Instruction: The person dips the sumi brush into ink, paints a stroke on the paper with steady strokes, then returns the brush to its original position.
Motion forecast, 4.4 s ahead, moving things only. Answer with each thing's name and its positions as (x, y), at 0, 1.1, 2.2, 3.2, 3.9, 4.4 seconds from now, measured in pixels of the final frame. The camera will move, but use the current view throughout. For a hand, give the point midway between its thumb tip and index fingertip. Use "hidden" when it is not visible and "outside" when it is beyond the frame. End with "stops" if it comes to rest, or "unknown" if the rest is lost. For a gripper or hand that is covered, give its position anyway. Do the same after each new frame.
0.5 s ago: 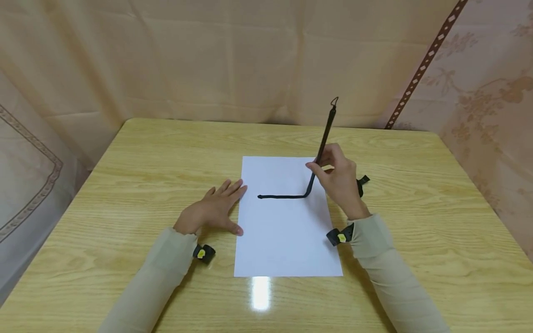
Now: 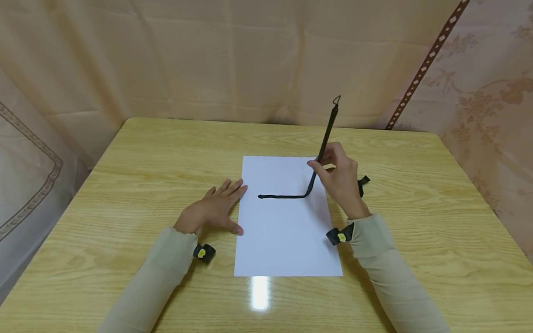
black sumi brush: (323, 147) (321, 147) (320, 146) (323, 143) (333, 140) (348, 154)
right hand: (314, 158) (311, 157) (309, 156) (313, 153) (323, 150) (335, 160)

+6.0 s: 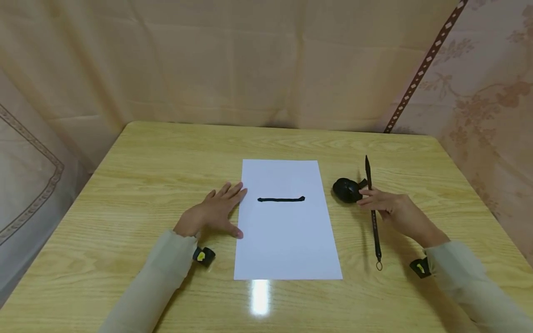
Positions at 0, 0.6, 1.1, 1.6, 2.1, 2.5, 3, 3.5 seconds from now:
black sumi brush: (372, 207) (374, 217) (372, 218) (373, 220) (368, 222) (366, 224) stops
right hand: (370, 207) (371, 215) (369, 218) (369, 219) (366, 223) stops

